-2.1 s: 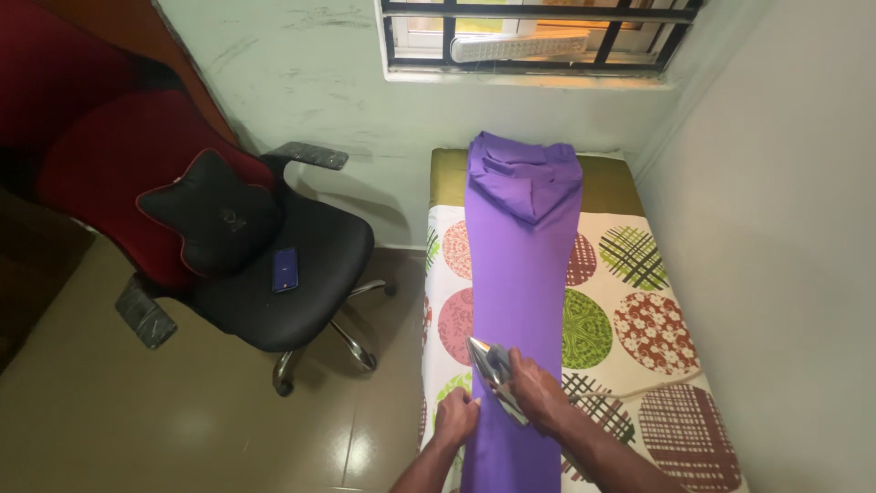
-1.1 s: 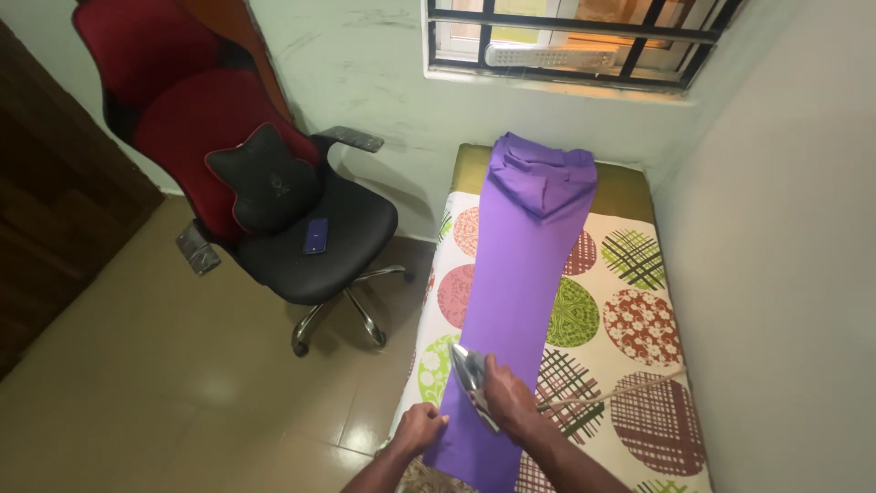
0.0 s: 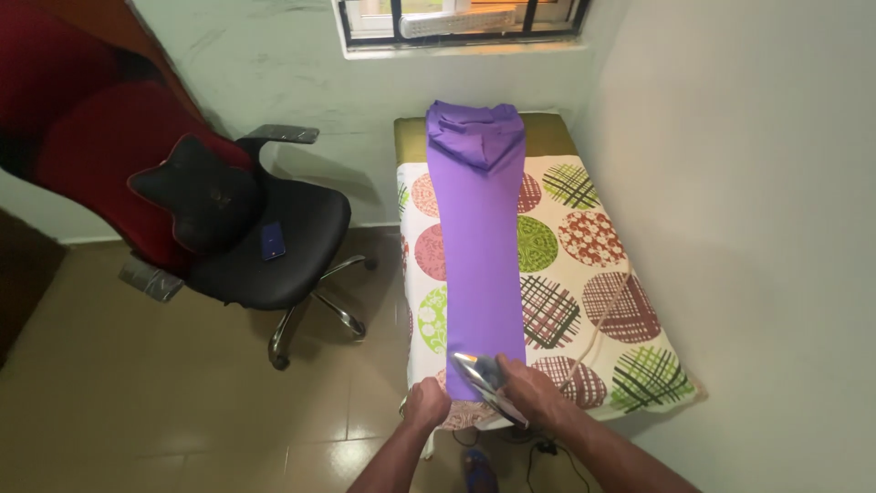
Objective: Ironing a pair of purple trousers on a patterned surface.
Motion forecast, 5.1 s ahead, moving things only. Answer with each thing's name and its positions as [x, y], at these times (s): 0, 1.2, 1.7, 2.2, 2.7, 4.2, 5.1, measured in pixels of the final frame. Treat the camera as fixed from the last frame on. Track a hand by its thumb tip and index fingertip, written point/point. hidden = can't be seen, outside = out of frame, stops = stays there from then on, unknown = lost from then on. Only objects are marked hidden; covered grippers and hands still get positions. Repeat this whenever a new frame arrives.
steel clothes iron: [489, 383] [559, 343] [575, 271] [582, 259] [587, 282] [612, 273] [612, 273]
left hand: [441, 392]/[436, 392] [448, 376]/[444, 364] [491, 316]/[488, 302] [499, 306]/[496, 294] [512, 298]/[511, 293] [400, 219]/[408, 209] [428, 168]/[429, 158]
right hand: [497, 365]/[497, 378] [570, 343]/[578, 340] [583, 277]/[586, 278] [587, 278]/[594, 275] [585, 295]/[592, 296] [475, 221]/[480, 223] [465, 155]/[470, 158]

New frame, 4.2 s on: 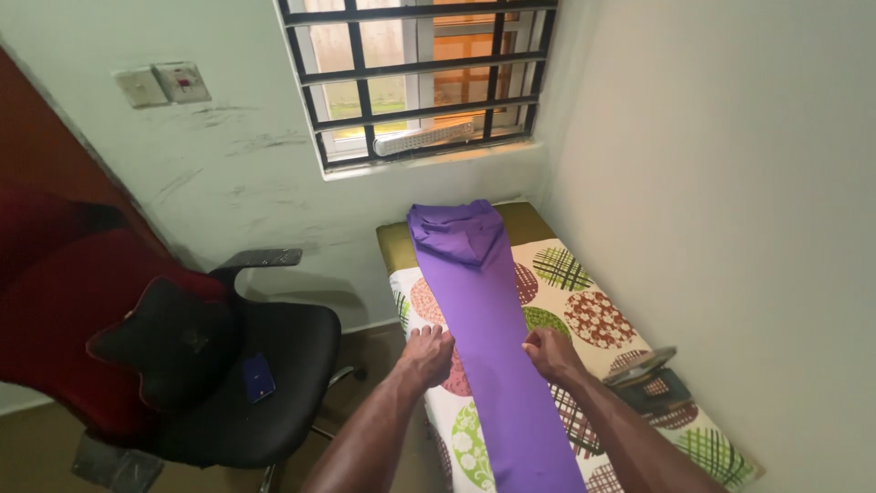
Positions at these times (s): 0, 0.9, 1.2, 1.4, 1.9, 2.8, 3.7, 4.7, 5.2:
purple trousers: [487, 336] [487, 336] [487, 336] [481, 305] [479, 311] [478, 294] [477, 303] stops
left hand: [443, 359]/[446, 343] [443, 283]/[440, 271] [436, 257]/[434, 246] [429, 249]/[428, 233] [424, 251]/[426, 234] [438, 237]/[439, 232] [473, 257]/[475, 249] [435, 234]/[431, 236] [440, 239]/[443, 239]
right hand: [524, 345]/[527, 346] [482, 266]/[486, 268] [470, 250]/[475, 251] [467, 249]/[472, 247] [469, 253]/[484, 245] [452, 253]/[454, 246] [500, 268]/[513, 263] [447, 241]/[451, 238] [447, 232]/[459, 229]

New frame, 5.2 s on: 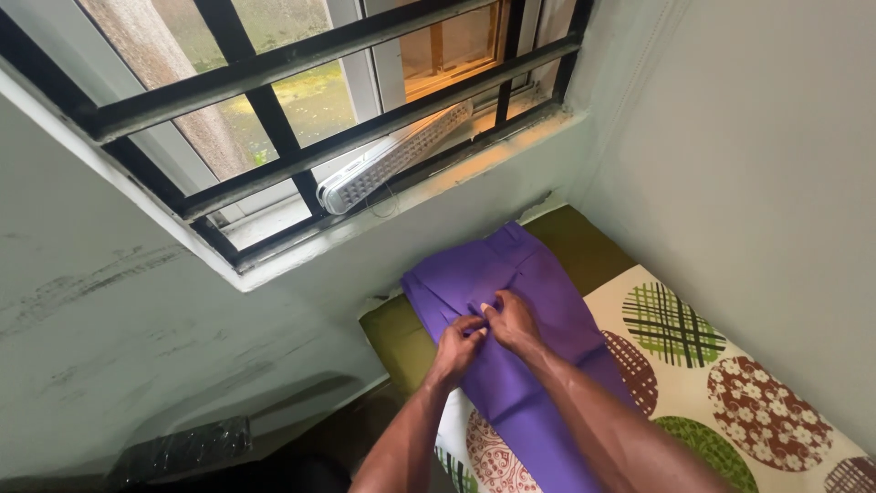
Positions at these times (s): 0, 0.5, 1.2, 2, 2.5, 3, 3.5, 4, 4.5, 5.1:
purple trousers: [527, 353] [525, 357] [541, 388] [588, 452] [604, 489] outside outside outside outside outside
left hand: [483, 330]/[484, 322] [507, 380]/[512, 382] [538, 394]/[519, 390] outside outside outside outside outside outside outside
right hand: [486, 306]/[497, 291] [505, 330]/[543, 330] [575, 409]/[618, 385] outside/[675, 485] outside outside outside outside outside outside

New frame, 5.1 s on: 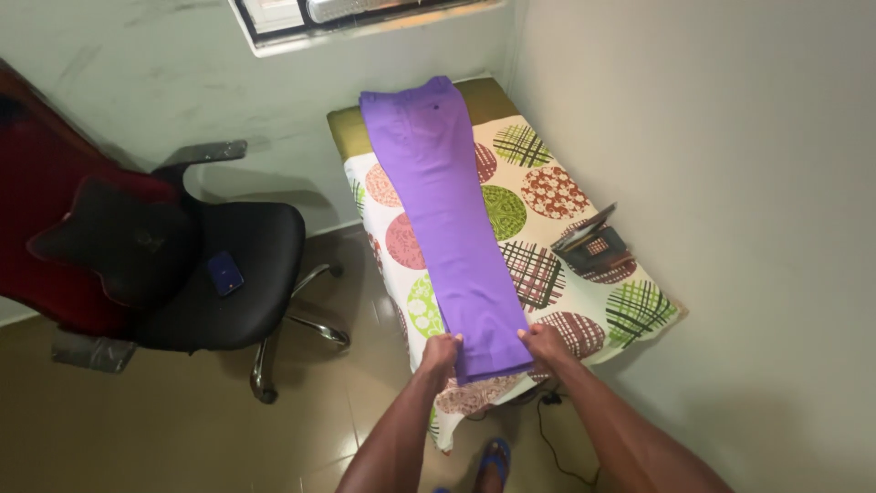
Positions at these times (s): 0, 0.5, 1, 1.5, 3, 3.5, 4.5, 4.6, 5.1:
left hand: [461, 334]/[465, 341] [453, 348]/[452, 351] [449, 356]/[443, 359] [516, 369]/[484, 333] [532, 337]/[494, 299] [510, 341]/[480, 311] [502, 354]/[477, 319] [501, 354]/[477, 319] [508, 358]/[479, 316]
right hand: [516, 331]/[519, 341] [516, 338]/[523, 342] [518, 351]/[523, 363] [515, 346]/[511, 323] [539, 321]/[551, 301] [553, 304]/[551, 299] [499, 316]/[494, 311] [497, 315]/[494, 313] [516, 308]/[516, 311]

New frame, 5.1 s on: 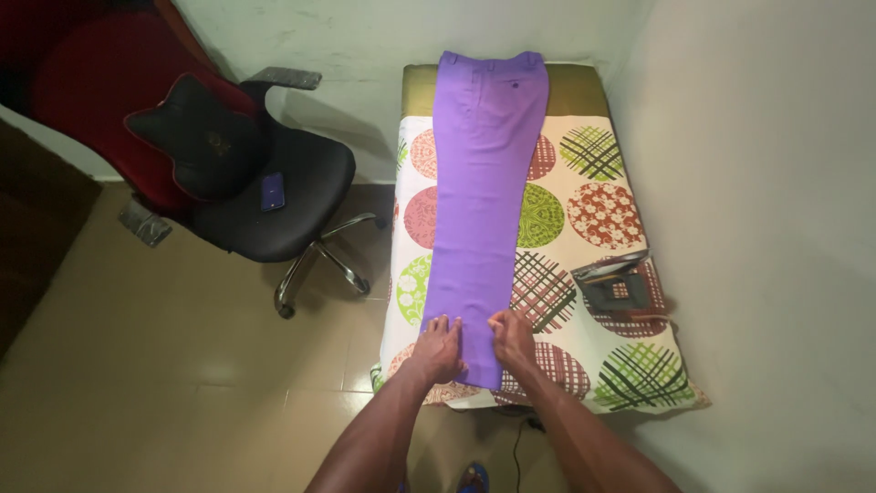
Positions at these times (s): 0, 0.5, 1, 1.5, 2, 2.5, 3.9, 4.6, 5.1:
steel clothes iron: [612, 283] [612, 283] [612, 283] [611, 281] [581, 266] [533, 312] [456, 318] [455, 326] [456, 334]
left hand: [465, 367]/[455, 316] [502, 375]/[501, 344] [530, 362]/[536, 344] [519, 355]/[524, 318] [468, 353]/[463, 317] [462, 346]/[456, 313] [450, 359]/[450, 316] [434, 365]/[444, 324] [435, 369]/[444, 331]
right hand: [495, 322]/[495, 326] [555, 333]/[558, 336] [605, 350]/[615, 359] [603, 292]/[636, 290] [586, 257]/[602, 256] [527, 299]/[557, 274] [476, 303]/[497, 308] [472, 311]/[489, 318] [470, 320]/[492, 320]

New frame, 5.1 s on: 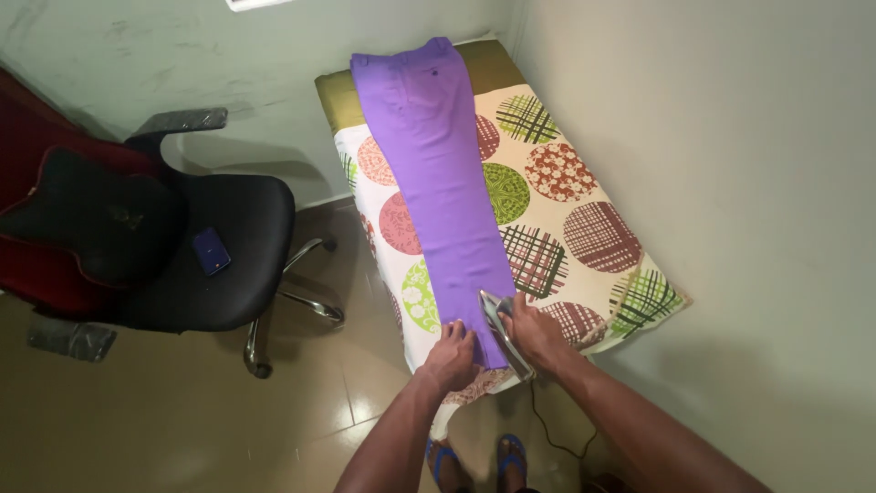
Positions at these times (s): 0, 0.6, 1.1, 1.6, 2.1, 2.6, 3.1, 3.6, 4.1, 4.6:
steel clothes iron: [505, 333] [503, 334] [516, 333] [537, 346] [507, 330] [479, 318] [475, 314] [473, 327] [459, 335] [452, 344]
left hand: [477, 371]/[470, 332] [477, 366]/[469, 328] [477, 368]/[470, 328] [477, 369]/[468, 331] [472, 351]/[466, 322] [453, 352]/[438, 337] [452, 352]/[437, 342] [453, 354]/[438, 342] [440, 349]/[428, 340] [440, 352]/[429, 343]
right hand: [500, 313]/[518, 305] [499, 313]/[513, 306] [516, 311]/[519, 309] [540, 331]/[549, 327] [509, 309]/[521, 310] [485, 313]/[496, 297] [481, 307]/[492, 297] [488, 295]/[485, 316] [464, 329]/[477, 321] [454, 355]/[470, 334]

